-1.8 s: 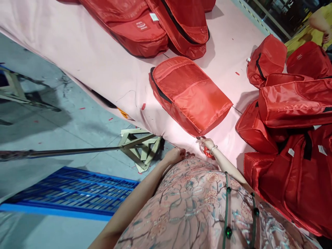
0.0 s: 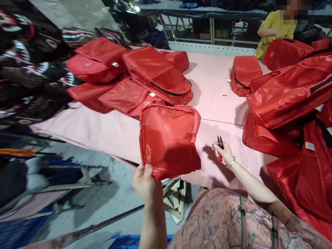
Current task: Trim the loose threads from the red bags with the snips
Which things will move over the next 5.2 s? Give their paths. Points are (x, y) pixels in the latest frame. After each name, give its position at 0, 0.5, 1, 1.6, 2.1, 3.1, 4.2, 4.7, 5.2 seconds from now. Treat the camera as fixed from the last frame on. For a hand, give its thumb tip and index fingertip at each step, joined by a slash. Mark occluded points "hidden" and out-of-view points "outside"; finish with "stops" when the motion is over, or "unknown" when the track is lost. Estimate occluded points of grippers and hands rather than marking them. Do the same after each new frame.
red backpack: (160, 141) (134, 150) (187, 142) (199, 137) (198, 134) (199, 136) (198, 135) (194, 141) (200, 139)
black thread snips: (220, 143) (179, 150) (199, 163) (228, 158) (221, 164) (222, 161) (220, 160) (230, 150) (239, 137)
right hand: (214, 145)/(213, 145) (172, 153)/(172, 152) (205, 159)/(198, 160) (227, 158)/(228, 158) (219, 165)/(222, 165) (224, 162)/(222, 161) (222, 161)/(221, 159) (226, 151)/(227, 150) (233, 139)/(234, 137)

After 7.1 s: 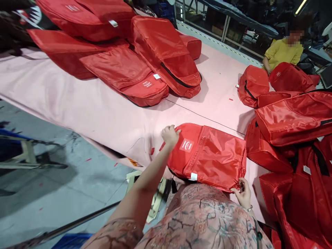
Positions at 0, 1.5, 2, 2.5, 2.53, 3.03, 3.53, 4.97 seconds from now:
red backpack: (206, 156) (225, 158) (223, 161) (219, 160) (219, 159) (214, 157) (219, 159) (203, 136)
black thread snips: hidden (258, 143) (247, 137) (268, 124) (268, 123) (228, 161) (227, 180) (249, 174)
left hand: (182, 130)/(182, 131) (223, 144)/(232, 140) (225, 148)/(236, 144) (200, 152)/(208, 152) (197, 153)/(205, 154) (178, 143)/(180, 137) (190, 149)/(198, 143) (169, 154)/(167, 157)

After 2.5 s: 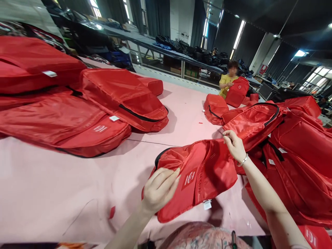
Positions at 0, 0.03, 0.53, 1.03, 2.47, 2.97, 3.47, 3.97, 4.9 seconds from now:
red backpack: (195, 176) (195, 177) (194, 181) (200, 181) (180, 165) (185, 168) (190, 171) (193, 170) (194, 169)
black thread snips: (224, 135) (226, 134) (208, 179) (212, 198) (232, 184) (222, 173) (197, 177) (189, 187) (189, 187)
left hand: (176, 177)/(183, 173) (173, 179)/(180, 176) (152, 181)/(154, 174) (167, 183)/(175, 173) (141, 202)/(140, 207) unknown
right hand: (223, 137)/(221, 136) (224, 137)/(223, 135) (214, 177)/(212, 170) (219, 197)/(215, 187) (228, 182)/(225, 188) (219, 173)/(218, 178) (197, 179)/(196, 179) (191, 190)/(193, 187) (190, 191)/(193, 189)

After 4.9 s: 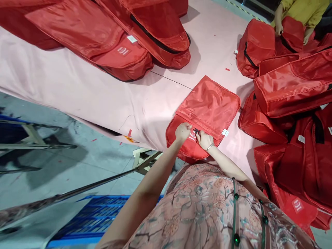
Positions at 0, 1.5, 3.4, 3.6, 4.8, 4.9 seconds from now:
red backpack: (204, 118) (188, 114) (180, 113) stops
black thread snips: (197, 131) (216, 144) (214, 129) stops
left hand: (189, 127)/(190, 128) (165, 126)/(159, 120) (208, 129)/(208, 129) stops
right hand: (196, 134)/(200, 134) (215, 145)/(213, 141) (215, 130)/(216, 131) stops

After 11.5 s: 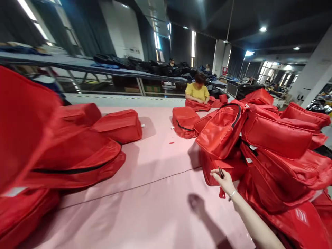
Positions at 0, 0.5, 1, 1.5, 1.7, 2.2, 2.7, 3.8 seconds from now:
black thread snips: (221, 173) (214, 165) (207, 157) (206, 204) (200, 197) (196, 228) (198, 223) (195, 191)
red backpack: (221, 130) (221, 130) (210, 139) (150, 243) outside outside outside (139, 243)
right hand: (214, 175)/(212, 173) (208, 150)/(208, 144) (211, 157)/(203, 153) (202, 207)/(198, 208) (195, 202)/(193, 200) (187, 233)/(194, 231) (189, 231)/(193, 231) (188, 198)/(195, 197)

